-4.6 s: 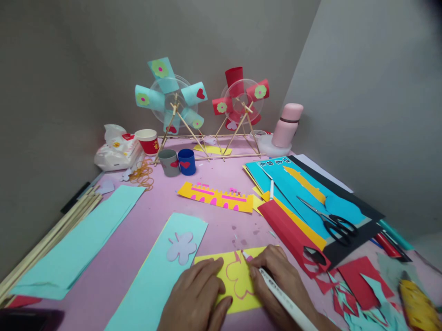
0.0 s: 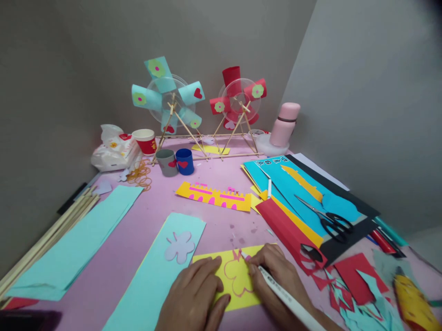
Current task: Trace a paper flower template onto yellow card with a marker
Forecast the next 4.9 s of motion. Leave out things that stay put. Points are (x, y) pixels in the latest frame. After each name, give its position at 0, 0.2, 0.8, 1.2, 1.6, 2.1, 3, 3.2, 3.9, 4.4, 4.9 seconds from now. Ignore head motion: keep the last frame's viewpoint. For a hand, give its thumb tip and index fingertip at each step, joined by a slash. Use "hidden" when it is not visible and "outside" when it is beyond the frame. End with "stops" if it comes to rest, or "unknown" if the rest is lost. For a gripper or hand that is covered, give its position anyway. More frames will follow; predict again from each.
right hand: (256, 264)/(253, 274) (256, 264)/(254, 278) (258, 268)/(257, 280) (259, 270)/(259, 283) (257, 269)/(256, 281) (257, 270)/(256, 282) (258, 269)/(258, 281) (259, 270)/(258, 282) (258, 269)/(256, 278) (257, 267)/(254, 276) (255, 273)/(252, 284)

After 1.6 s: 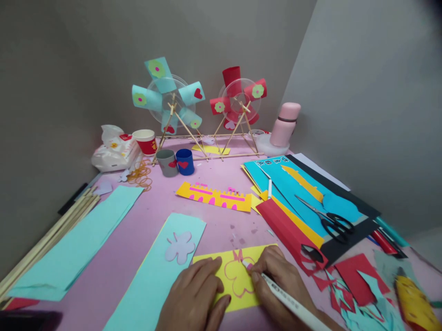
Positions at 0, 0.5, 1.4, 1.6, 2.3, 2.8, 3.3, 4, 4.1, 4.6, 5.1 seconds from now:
white marker with pink tip: (286, 298) (285, 298) (287, 297) (287, 298) (287, 296) (284, 296) (280, 299) (273, 301) (273, 301) (270, 304) (268, 305)
right hand: (258, 270)/(257, 282) (258, 271)/(256, 283) (259, 270)/(258, 281) (259, 271)/(258, 283) (259, 269)/(256, 278) (258, 268)/(255, 276) (255, 274)/(253, 284) (251, 274)/(248, 286) (250, 274)/(247, 286) (247, 278)/(246, 290) (245, 280)/(243, 292)

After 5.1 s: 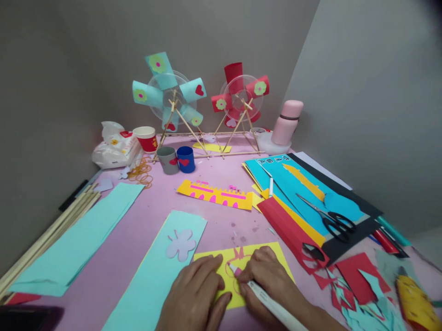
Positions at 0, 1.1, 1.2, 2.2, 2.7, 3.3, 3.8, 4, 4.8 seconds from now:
white marker with pink tip: (269, 303) (271, 308) (271, 308) (278, 307) (279, 307) (284, 305) (281, 307) (280, 308) (278, 314)
right hand: (246, 277)/(244, 289) (248, 283)/(247, 300) (248, 284)/(248, 301) (254, 281)/(256, 301) (258, 282)/(258, 300) (261, 283)/(262, 300) (257, 282)/(257, 300) (257, 285)/(257, 303) (255, 292)/(260, 313)

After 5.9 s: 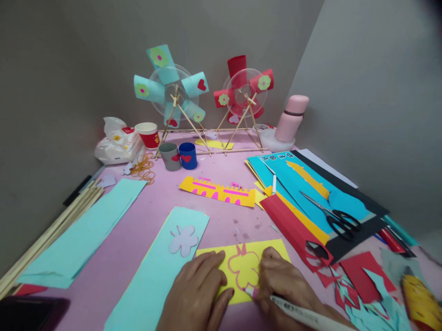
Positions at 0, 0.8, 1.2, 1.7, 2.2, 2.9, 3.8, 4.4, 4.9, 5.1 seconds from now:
white marker with pink tip: (296, 313) (301, 306) (311, 300) (301, 310) (301, 311) (307, 312) (314, 306) (314, 306) (309, 304) (310, 305)
left hand: (223, 287)/(224, 288) (224, 289)/(224, 289) (225, 287)/(225, 287) (228, 288)/(230, 280) (229, 290)/(233, 274) stops
right hand: (262, 285)/(269, 309) (268, 282)/(273, 300) (266, 280)/(276, 296) (273, 292)/(274, 299) (272, 287)/(271, 301) (274, 291)/(277, 302) (279, 281)/(281, 297) (275, 279)/(276, 289) (272, 276)/(273, 290) (272, 276)/(271, 288)

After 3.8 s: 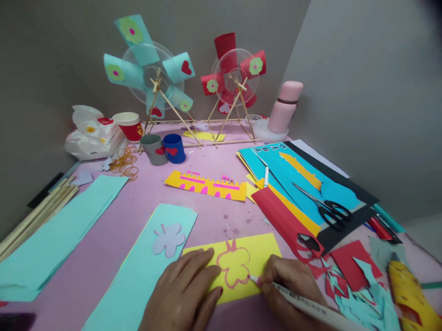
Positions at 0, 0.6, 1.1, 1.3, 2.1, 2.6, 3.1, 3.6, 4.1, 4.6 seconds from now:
white marker with pink tip: (304, 304) (304, 303) (299, 303) (299, 304) (308, 308) (306, 311) (301, 313) (299, 306) (294, 303) (294, 302)
right hand: (268, 279)/(270, 296) (264, 277)/(265, 288) (260, 274)/(262, 289) (261, 274)/(260, 287) (270, 276)/(269, 298) (269, 282)/(268, 300) (267, 287)/(265, 300) (262, 281)/(265, 292) (262, 276)/(262, 286) (261, 275)/(261, 287)

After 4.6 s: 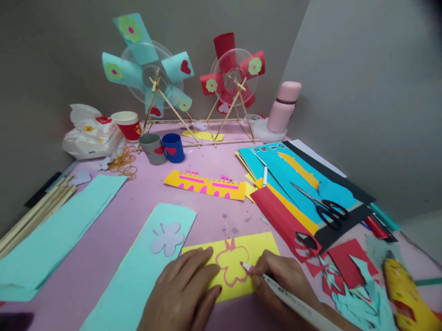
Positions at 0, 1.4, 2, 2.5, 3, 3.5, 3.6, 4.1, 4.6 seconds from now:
white marker with pink tip: (291, 300) (303, 299) (297, 295) (295, 293) (292, 294) (289, 295) stops
right hand: (259, 273)/(260, 285) (263, 265)/(266, 277) (260, 260)/(261, 272) (255, 259)/(256, 267) (251, 262)/(250, 267) (250, 262)/(247, 269) stops

